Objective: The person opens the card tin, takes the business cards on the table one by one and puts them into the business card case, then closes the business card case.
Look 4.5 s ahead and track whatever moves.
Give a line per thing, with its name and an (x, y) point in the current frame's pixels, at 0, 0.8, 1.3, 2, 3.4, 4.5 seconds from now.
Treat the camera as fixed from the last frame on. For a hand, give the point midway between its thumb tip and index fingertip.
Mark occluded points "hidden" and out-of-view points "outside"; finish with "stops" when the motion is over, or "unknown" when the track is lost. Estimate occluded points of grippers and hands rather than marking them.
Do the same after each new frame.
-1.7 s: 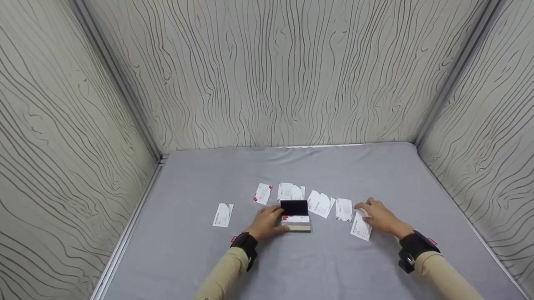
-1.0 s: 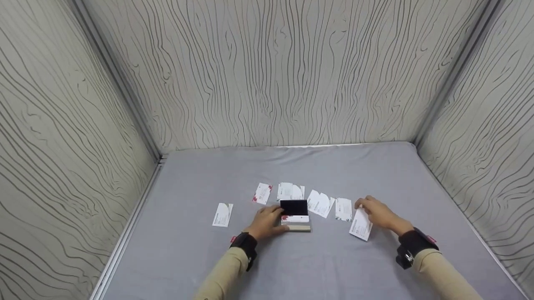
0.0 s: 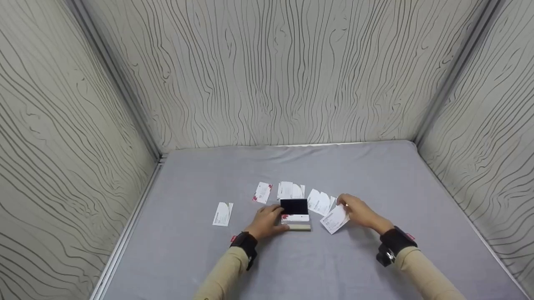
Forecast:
white business card with gold curve: (335, 219) (322, 217) (316, 214) (297, 211) (296, 215) (295, 218)
right hand: (351, 216) (340, 215) (334, 213) (315, 213) (312, 217) (308, 225)

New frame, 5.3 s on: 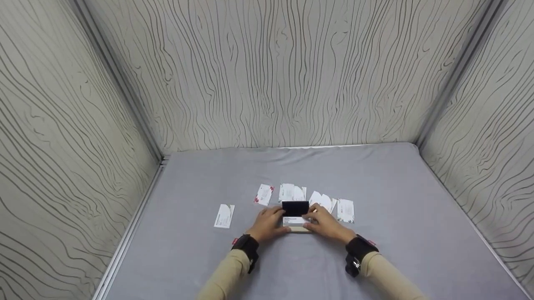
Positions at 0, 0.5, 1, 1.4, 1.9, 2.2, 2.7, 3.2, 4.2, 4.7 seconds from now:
right hand: (309, 227) (313, 221) (330, 222) (343, 217) (349, 218) (349, 219) (352, 220) (352, 212) (354, 206) (344, 206)

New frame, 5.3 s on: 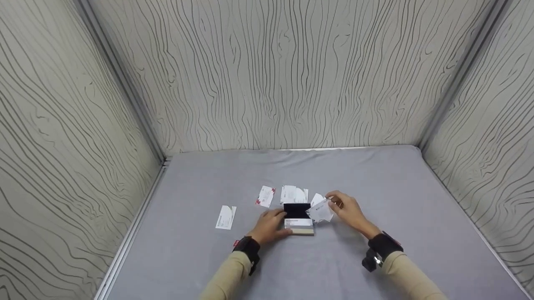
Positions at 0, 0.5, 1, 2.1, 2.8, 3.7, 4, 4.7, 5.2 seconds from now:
white business card with dark corner pattern: (320, 211) (305, 212) (299, 216) (299, 219) stops
right hand: (333, 208) (319, 212) (314, 215) (313, 224) (312, 227) (316, 223) (324, 217) (330, 220) (331, 218)

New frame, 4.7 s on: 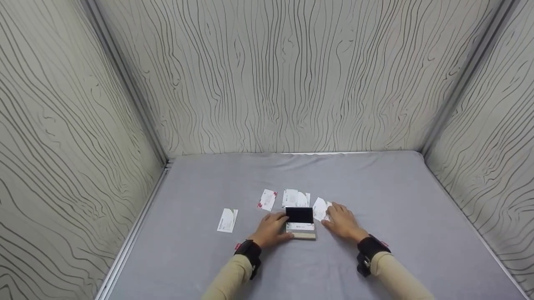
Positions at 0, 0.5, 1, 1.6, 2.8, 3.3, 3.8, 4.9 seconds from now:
white business card with gold curve: (327, 211) (329, 215) (334, 219) (334, 219) (318, 214) (308, 214) (301, 218) (300, 222)
right hand: (331, 224) (333, 222) (338, 219) (341, 213) (332, 210) (322, 214) (317, 220) (314, 224)

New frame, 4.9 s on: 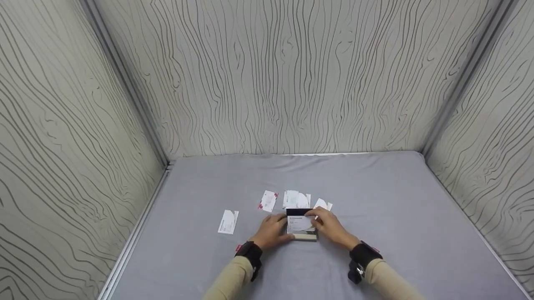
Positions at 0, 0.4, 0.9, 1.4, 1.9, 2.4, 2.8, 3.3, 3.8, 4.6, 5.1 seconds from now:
right hand: (315, 225) (311, 231) (311, 238) (311, 238) (311, 237) (312, 230) (326, 216) (328, 217) (330, 217) (333, 219) (339, 214)

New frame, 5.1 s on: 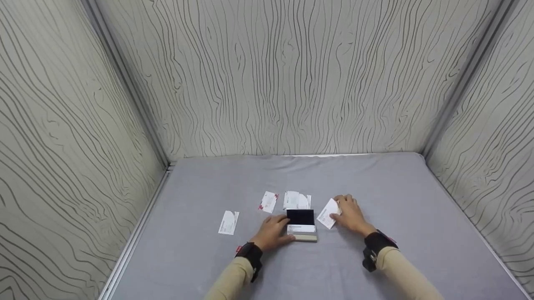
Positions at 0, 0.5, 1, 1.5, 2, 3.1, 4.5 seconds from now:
white business card with gold curve: (329, 213) (329, 214) (326, 210) (322, 208) (309, 216) (302, 225) (300, 228)
right hand: (339, 215) (338, 212) (335, 209) (333, 209) (321, 219) (312, 228) (315, 234)

